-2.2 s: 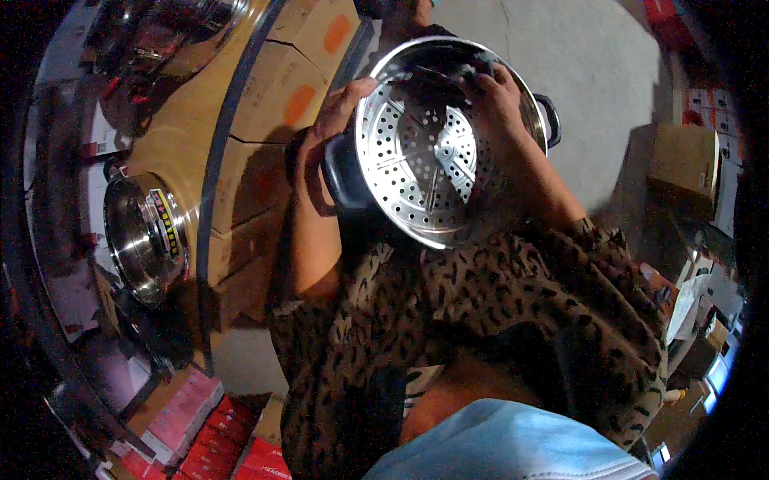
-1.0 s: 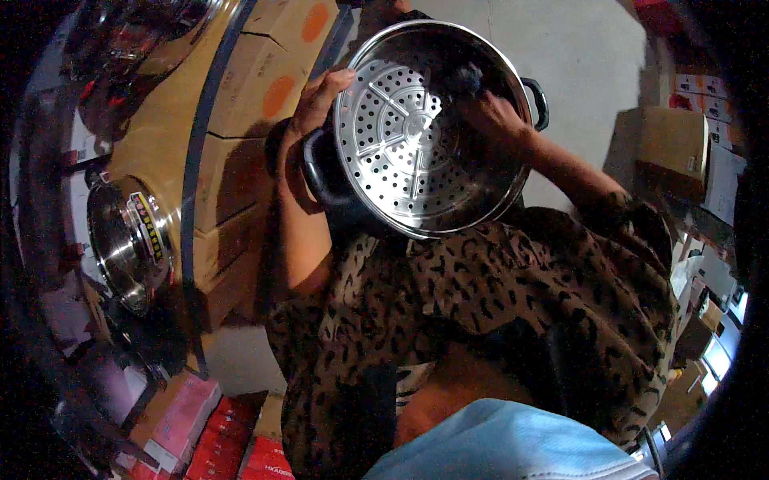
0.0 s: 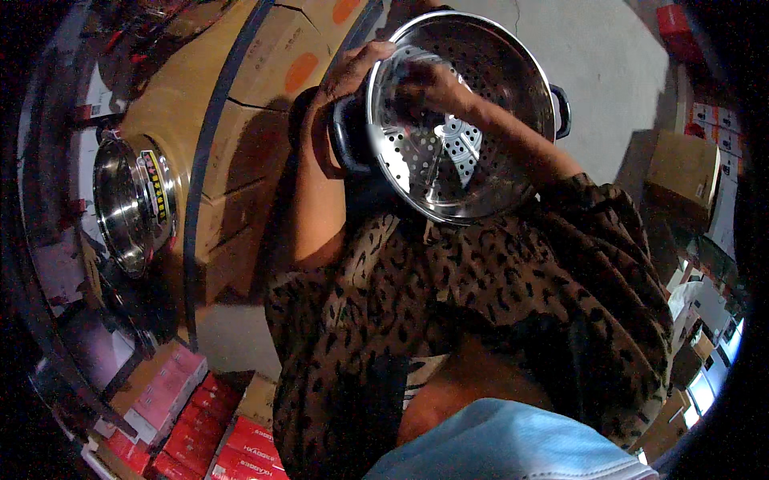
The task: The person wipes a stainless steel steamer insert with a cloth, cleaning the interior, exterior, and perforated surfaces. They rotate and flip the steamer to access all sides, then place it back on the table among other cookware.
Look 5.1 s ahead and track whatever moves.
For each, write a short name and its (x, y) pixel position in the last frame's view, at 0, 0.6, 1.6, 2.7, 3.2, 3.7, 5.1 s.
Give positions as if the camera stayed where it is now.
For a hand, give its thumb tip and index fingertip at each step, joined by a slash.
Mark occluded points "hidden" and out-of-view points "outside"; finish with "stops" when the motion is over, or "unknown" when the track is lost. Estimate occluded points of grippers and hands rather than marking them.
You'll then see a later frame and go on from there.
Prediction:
stainless steel steamer insert: (459, 119) (458, 117) (467, 124) (458, 115) (467, 111) (460, 108) (434, 123)
blue-grey cloth: (402, 82) (414, 114) (536, 76) (381, 43) (499, 176) (502, 161) (436, 8)
left hand: (383, 47)/(399, 58) (382, 46)/(398, 59) (373, 41)/(404, 60) (327, 56)/(332, 46) (325, 62)/(321, 42) (471, 175)/(460, 142) (365, 126)/(389, 128)
right hand: (404, 91)/(401, 76) (414, 112)/(407, 91) (535, 98)/(543, 72) (407, 69)/(383, 38) (521, 195)/(498, 166) (515, 185)/(515, 156) (449, 30)/(428, 22)

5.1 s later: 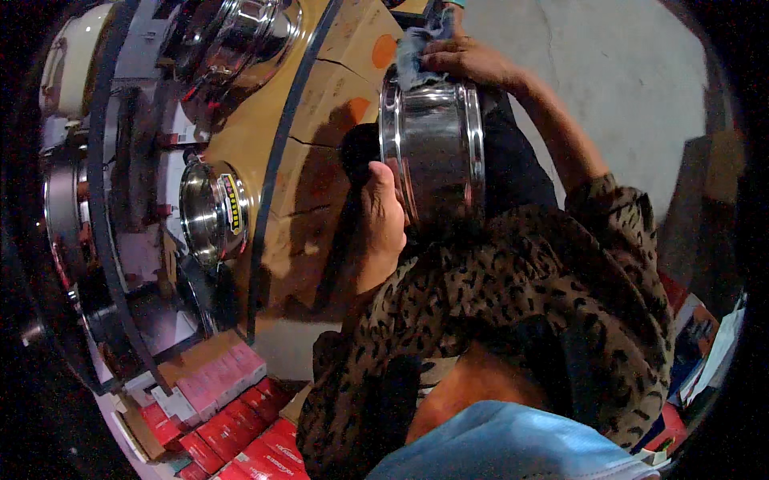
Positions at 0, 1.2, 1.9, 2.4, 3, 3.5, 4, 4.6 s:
stainless steel steamer insert: (433, 154) (382, 184) (379, 191) (374, 191) (398, 203) (367, 187) (364, 174) (375, 180)
blue-grey cloth: (418, 53) (374, 121) (401, 132) (332, 149) (284, 188) (417, 105) (434, 123) (335, 146)
left hand: (369, 161)/(400, 161) (313, 207)/(335, 194) (311, 226)/(328, 212) (310, 218)/(327, 204) (339, 227)/(340, 219) (341, 255)/(343, 241) (303, 233)/(321, 207) (317, 215)/(336, 191)
right hand: (431, 70)/(418, 66) (390, 165)/(374, 145) (409, 151)/(400, 142) (354, 184)/(350, 176) (325, 213)/(329, 189) (394, 81)/(385, 94) (430, 118)/(421, 123) (340, 169)/(330, 156)

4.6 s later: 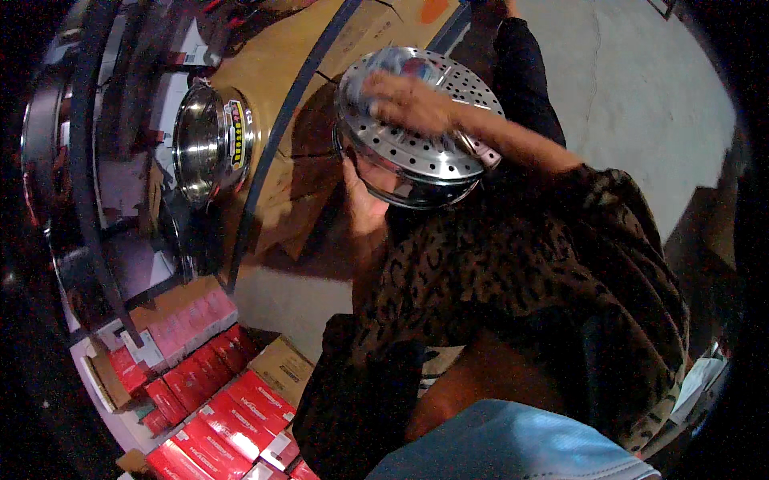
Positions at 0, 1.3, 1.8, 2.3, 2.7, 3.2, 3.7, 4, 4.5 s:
stainless steel steamer insert: (417, 130) (419, 128) (426, 130) (423, 131) (420, 131) (421, 130) (433, 131) (441, 122) (427, 120)
blue-grey cloth: (382, 82) (460, 144) (400, 103) (486, 104) (396, 97) (463, 103) (395, 60) (460, 27) (508, 122)
left hand: (342, 154)/(368, 132) (339, 141)/(362, 122) (338, 150)/(361, 133) (338, 151)/(361, 130) (335, 152)/(357, 132) (343, 144)/(368, 123) (367, 147)/(390, 152) (372, 162)/(399, 163) (340, 171)/(365, 152)
right hand: (383, 108)/(371, 92) (482, 183)/(465, 153) (405, 139)/(396, 122) (484, 123)/(478, 112) (400, 134)/(386, 120) (463, 131)/(451, 114) (391, 102)/(391, 90) (458, 24)/(443, 21) (504, 90)/(481, 93)

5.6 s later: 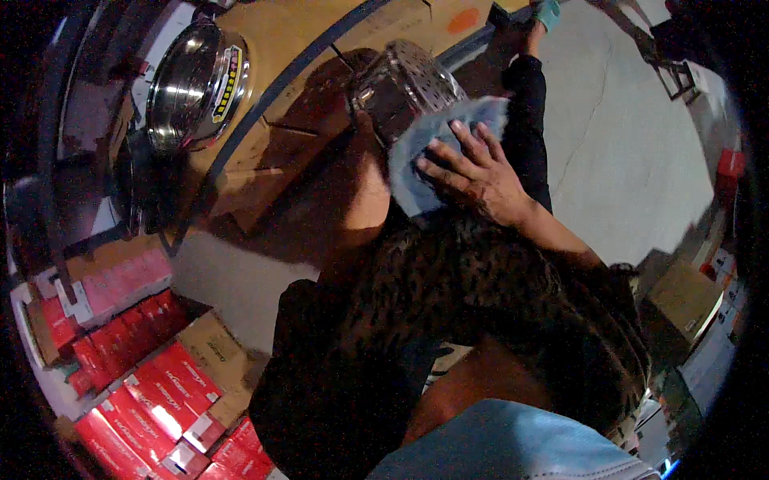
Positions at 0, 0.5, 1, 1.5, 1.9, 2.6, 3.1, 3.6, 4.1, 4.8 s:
stainless steel steamer insert: (408, 102) (432, 136) (422, 102) (436, 141) (435, 135) (443, 139) (433, 140) (431, 138) (426, 141) (440, 134)
blue-grey cloth: (435, 150) (407, 112) (421, 120) (389, 100) (389, 94) (411, 71) (480, 142) (431, 109) (479, 133) (425, 46)
left hand: (345, 115)/(377, 105) (345, 122)/(366, 114) (364, 127)/(404, 108) (362, 115)/(383, 115) (363, 125)/(363, 127) (369, 127)/(392, 128) (347, 138)/(378, 128) (339, 131)/(366, 122) (340, 133)/(368, 124) (397, 121)/(407, 115)
right hand: (454, 192)/(431, 166) (387, 81)/(382, 73) (447, 178)/(422, 151) (403, 109)/(393, 89) (403, 93)/(399, 85) (409, 62)/(402, 61) (480, 137)/(465, 133) (417, 145)/(410, 122) (477, 138)/(470, 120) (412, 39)/(395, 45)

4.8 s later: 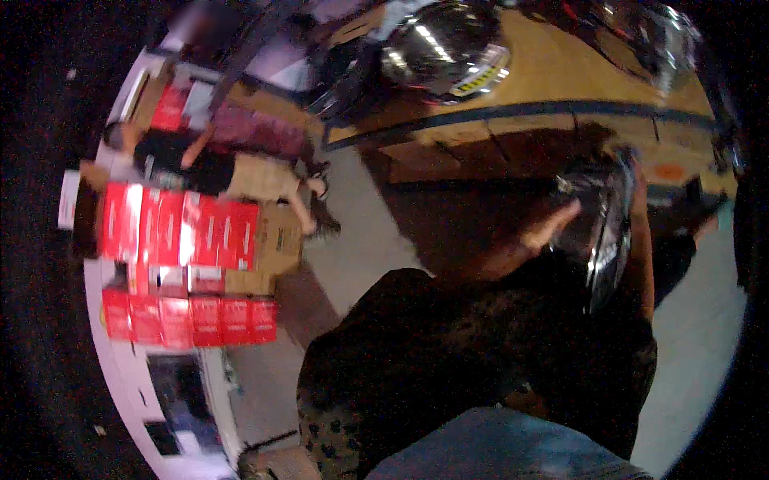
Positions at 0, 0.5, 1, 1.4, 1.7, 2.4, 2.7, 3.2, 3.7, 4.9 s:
blue-grey cloth: (627, 160) (638, 155) (593, 239) (597, 285) (601, 275) (617, 182) (602, 263) (615, 275) (607, 180) (612, 160)
left hand: (577, 202)/(585, 202) (592, 205)/(603, 200) (564, 212)/(577, 206) (564, 196)/(572, 199) (556, 185)/(565, 188) (555, 191)/(567, 196) (546, 186)/(561, 190) (554, 178)/(563, 182) (568, 178)/(584, 181) (574, 196)/(579, 192)
right hand: (622, 147)/(608, 141) (629, 153)/(616, 149) (575, 290)/(580, 278) (582, 318)/(603, 289) (581, 303)/(602, 274) (620, 191)/(620, 179) (605, 259)/(605, 251) (598, 287)/(612, 270) (579, 194)/(591, 170) (610, 173)/(609, 156)

